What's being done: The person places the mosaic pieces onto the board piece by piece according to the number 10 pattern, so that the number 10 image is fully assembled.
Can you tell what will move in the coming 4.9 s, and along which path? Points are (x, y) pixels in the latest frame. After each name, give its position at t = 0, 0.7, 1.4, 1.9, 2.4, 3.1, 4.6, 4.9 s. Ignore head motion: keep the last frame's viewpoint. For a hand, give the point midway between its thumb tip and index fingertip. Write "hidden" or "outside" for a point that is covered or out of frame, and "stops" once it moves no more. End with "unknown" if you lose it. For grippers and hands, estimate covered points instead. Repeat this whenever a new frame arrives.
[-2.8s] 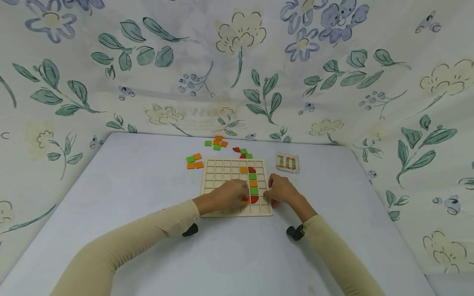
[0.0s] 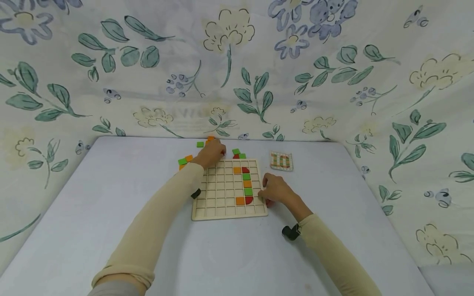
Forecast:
red quarter-circle tile: hidden (230, 177) (232, 201) stops
green square tile: (236, 151) (236, 151) (236, 151) (236, 151) (236, 151) (237, 152) (231, 162) (229, 181)
left hand: (213, 154) (222, 180) (222, 204) (223, 203) (227, 184) (224, 154) (222, 165) (222, 183)

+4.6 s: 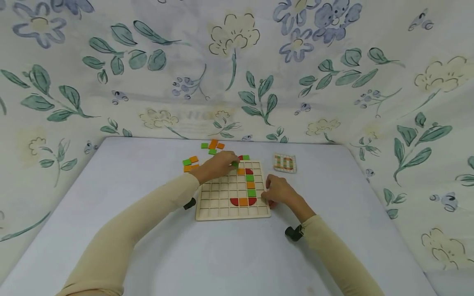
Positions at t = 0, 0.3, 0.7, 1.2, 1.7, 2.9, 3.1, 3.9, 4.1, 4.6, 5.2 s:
green square tile: (235, 164) (233, 182) (232, 191) stops
orange square tile: (195, 167) (195, 167) (195, 167) (195, 167) hidden (210, 172) (222, 177) (234, 187) stops
left hand: (226, 166) (226, 184) (224, 195) (223, 193) (192, 166) (203, 172) (214, 178) (224, 186) (224, 186) (200, 163) (179, 160)

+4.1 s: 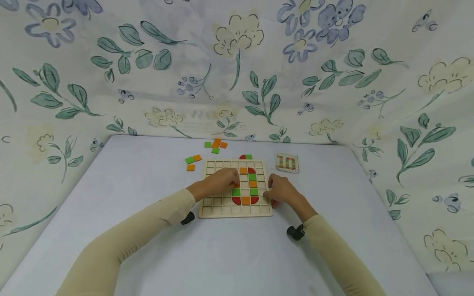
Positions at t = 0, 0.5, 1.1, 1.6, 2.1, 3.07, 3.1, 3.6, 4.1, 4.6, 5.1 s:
green square tile: (190, 160) (190, 159) (190, 158) (190, 155) (224, 169) (236, 178) stops
left hand: (227, 185) (203, 162) (182, 158) (183, 157) (217, 169) (229, 178) (229, 177) (226, 178) (229, 162) (232, 159) (232, 155)

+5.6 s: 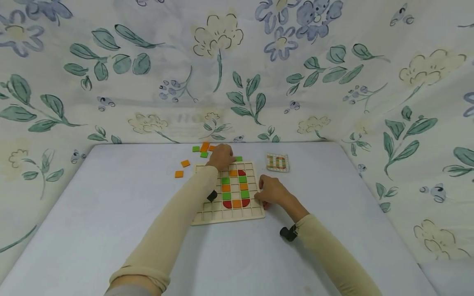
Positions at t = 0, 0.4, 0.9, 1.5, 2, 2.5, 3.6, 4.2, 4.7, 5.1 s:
red quarter-circle tile: (233, 159) (232, 157) (230, 156) (228, 154) (227, 164) (225, 173) stops
left hand: (223, 159) (221, 157) (220, 159) (219, 157) (219, 167) (217, 172) (198, 156) (189, 150) (190, 154) (187, 156)

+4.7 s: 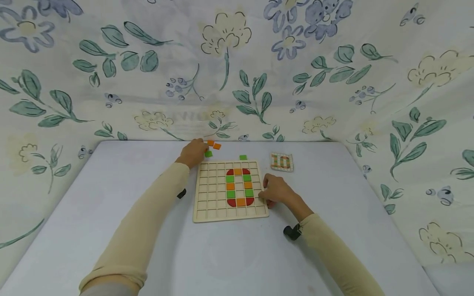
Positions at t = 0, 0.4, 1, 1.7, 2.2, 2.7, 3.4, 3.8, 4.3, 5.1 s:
orange square tile: (207, 148) hidden hidden (205, 169) (204, 173) stops
green square tile: (199, 150) (199, 150) (199, 150) (199, 150) (199, 150) (192, 151) (189, 151) (191, 151) (208, 168) (211, 173)
left hand: (194, 152) (192, 154) (196, 158) (198, 172) (196, 174) (185, 156) (182, 153) (184, 153) (199, 168) (204, 175)

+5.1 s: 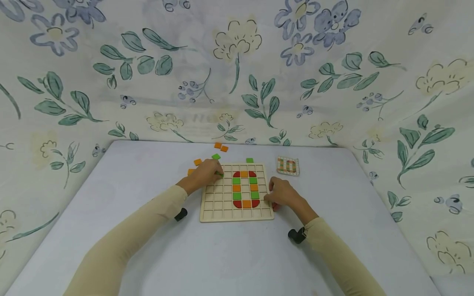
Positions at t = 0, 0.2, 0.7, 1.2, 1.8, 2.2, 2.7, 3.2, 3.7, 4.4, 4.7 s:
orange square tile: (198, 162) (198, 162) (198, 161) (198, 160) (201, 162) (213, 171) (218, 180) stops
left hand: (211, 176) (212, 176) (197, 161) (190, 161) (192, 163) (205, 171) (210, 181) (212, 182) (197, 173) (185, 169) (192, 162)

